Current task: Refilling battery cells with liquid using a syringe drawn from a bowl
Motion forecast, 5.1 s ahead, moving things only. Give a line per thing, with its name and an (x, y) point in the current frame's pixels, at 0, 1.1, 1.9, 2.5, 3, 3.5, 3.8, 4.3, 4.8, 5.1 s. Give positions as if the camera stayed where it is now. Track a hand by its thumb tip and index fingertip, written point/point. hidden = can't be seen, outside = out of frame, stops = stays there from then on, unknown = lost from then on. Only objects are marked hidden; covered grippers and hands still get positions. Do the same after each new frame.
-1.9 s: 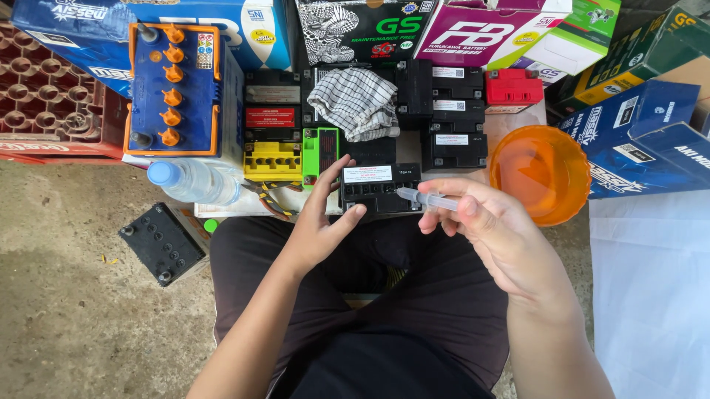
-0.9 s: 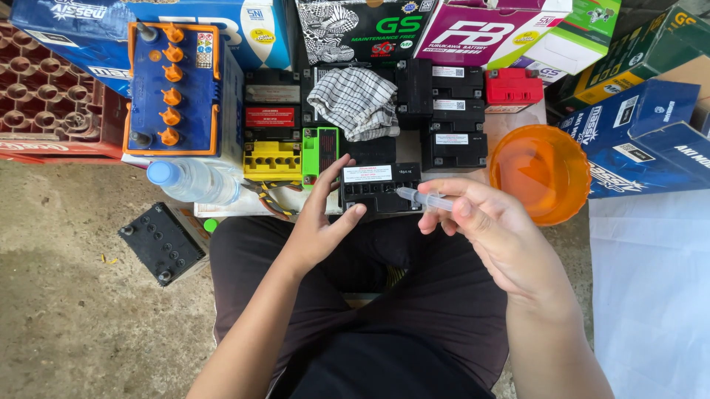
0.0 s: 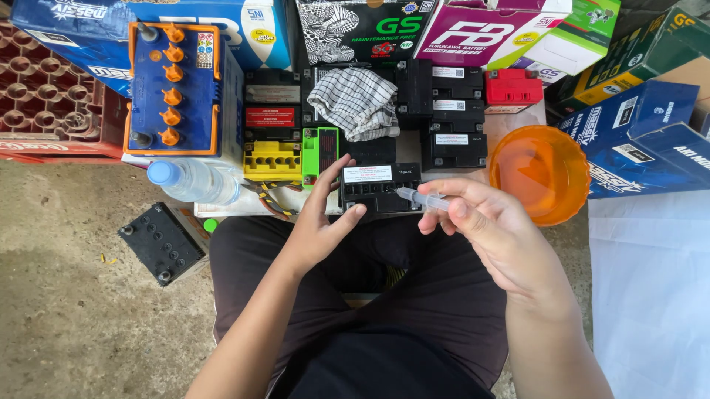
clear plastic syringe with needle: (423, 198) (421, 198) (441, 206) (447, 208) (440, 204) stops
right hand: (453, 205)/(423, 192) (452, 206)/(424, 194) (477, 218)/(445, 200) (486, 217)/(451, 201) (476, 215)/(446, 198) (472, 215)/(445, 199) (473, 216)/(445, 199) (471, 215)/(445, 199) stops

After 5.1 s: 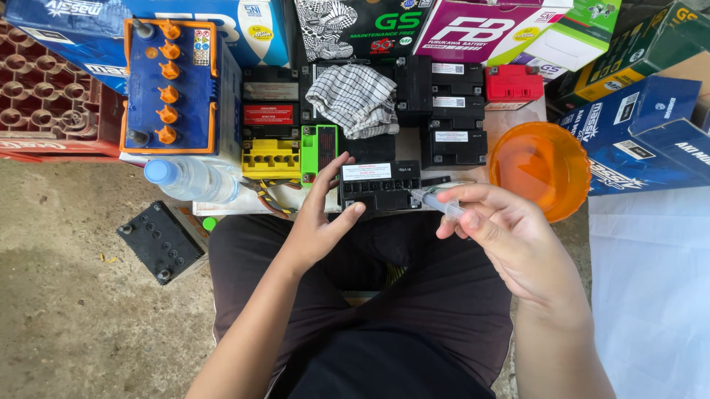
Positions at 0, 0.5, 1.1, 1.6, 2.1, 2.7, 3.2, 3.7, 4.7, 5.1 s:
clear plastic syringe with needle: (437, 203) (437, 203) (436, 204) (436, 204) (437, 203) (436, 203) (436, 203) (460, 198) (422, 118) (419, 120)
left hand: (361, 209)/(347, 156) (361, 209)/(347, 157) (361, 209)/(347, 156) (361, 209)/(347, 156) (361, 210)/(347, 156) (361, 210)/(348, 156) (361, 210)/(348, 156) (349, 212)/(335, 164) (424, 142)/(434, 116) (417, 140)/(432, 123)
right hand: (466, 216)/(444, 197) (464, 217)/(443, 199) (460, 219)/(444, 201) (459, 219)/(445, 202) (456, 219)/(444, 203) (455, 220)/(444, 204) (457, 217)/(446, 203) (508, 223)/(484, 204) (437, 88)/(419, 84) (429, 93)/(413, 90)

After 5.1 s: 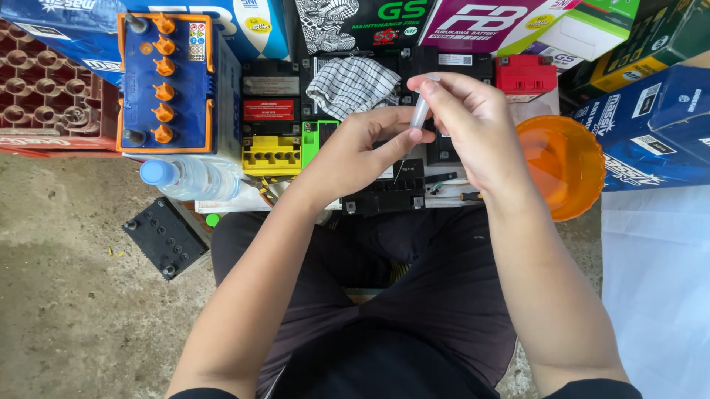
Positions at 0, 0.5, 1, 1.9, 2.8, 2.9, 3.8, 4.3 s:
right hand: (428, 88)/(412, 85) (419, 87)/(408, 79) (416, 85)/(406, 78) (418, 82)/(407, 79) (437, 78)/(419, 77) (434, 80)/(417, 79) (441, 80)/(433, 72) (446, 83)/(431, 79)

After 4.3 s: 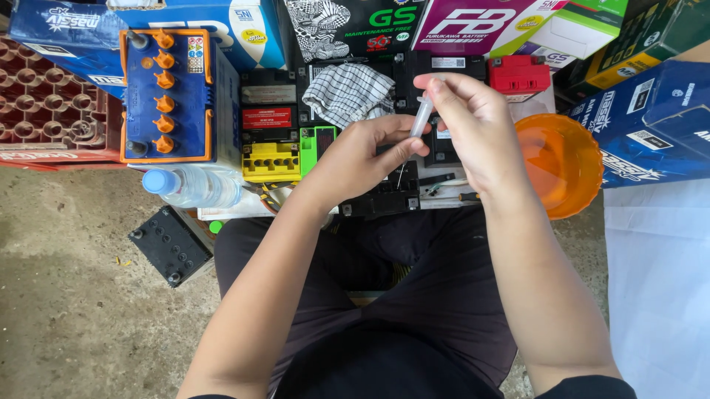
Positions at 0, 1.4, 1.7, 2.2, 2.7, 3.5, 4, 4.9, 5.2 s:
clear plastic syringe with needle: (420, 120) (418, 271) (412, 275) (435, 275) (445, 275) (431, 271) (425, 264) (436, 256) (436, 255)
left hand: (416, 149)/(426, 133) (417, 277)/(433, 274) (408, 275)/(419, 272) (369, 236)/(334, 178) (372, 233)/(354, 169) (373, 236)/(359, 175) stops
right hand: (433, 87)/(420, 84) (399, 331)/(414, 293) (414, 351)/(407, 284) (442, 340)/(430, 288) (455, 339)/(442, 288) (438, 333)/(429, 288) (433, 321)/(422, 279) (453, 302)/(439, 267) (455, 300)/(441, 265)

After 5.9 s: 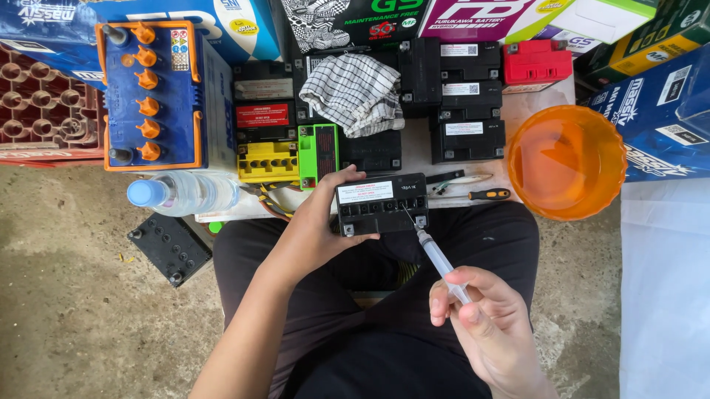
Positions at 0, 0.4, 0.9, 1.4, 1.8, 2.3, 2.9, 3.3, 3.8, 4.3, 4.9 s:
clear plastic syringe with needle: (442, 264) (443, 262) (470, 255) (542, 221) (557, 220) (544, 217) (546, 216) (551, 215) (546, 209) (553, 213) (557, 212)
left hand: (373, 242)/(358, 176) (372, 242)/(359, 176) (373, 237)/(354, 168) (371, 235)/(355, 168) (387, 262)/(316, 198) (504, 273)/(500, 266) (546, 207)/(529, 222) (553, 212)/(542, 225) (547, 207)/(544, 225) (553, 208)/(552, 224) (564, 212)/(553, 217)
right hand: (464, 312)/(449, 278) (467, 304)/(455, 277) (495, 310)/(483, 275) (537, 256)/(552, 236) (559, 238)/(570, 230) (555, 227)/(558, 224) (553, 224)/(566, 227) (554, 225)/(558, 228) (544, 228)/(545, 225) (550, 229)/(549, 220) (549, 244)/(555, 221)

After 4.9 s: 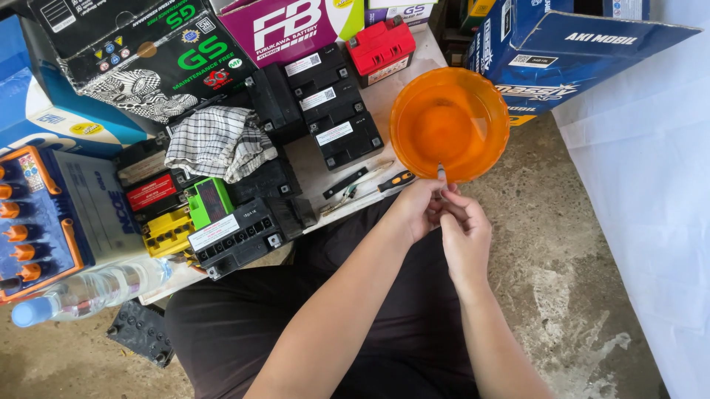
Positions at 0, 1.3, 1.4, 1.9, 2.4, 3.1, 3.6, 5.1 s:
clear plastic syringe with needle: (443, 182) (441, 183) (440, 183) (441, 183) (441, 184) (440, 185) (440, 186) (378, 219)
left hand: (452, 179)/(442, 188) (444, 176)/(455, 184) (442, 175)/(453, 184) (441, 174)/(453, 183) (441, 175)/(453, 183) (439, 175)/(451, 183) (439, 173)/(450, 183) (371, 244)/(373, 203)
right hand: (445, 215)/(441, 191) (443, 225)/(441, 198) (443, 226)/(441, 199) (442, 230)/(439, 203) (443, 233)/(438, 206) (441, 238)/(436, 209) (441, 241)/(437, 212) (376, 286)/(398, 237)

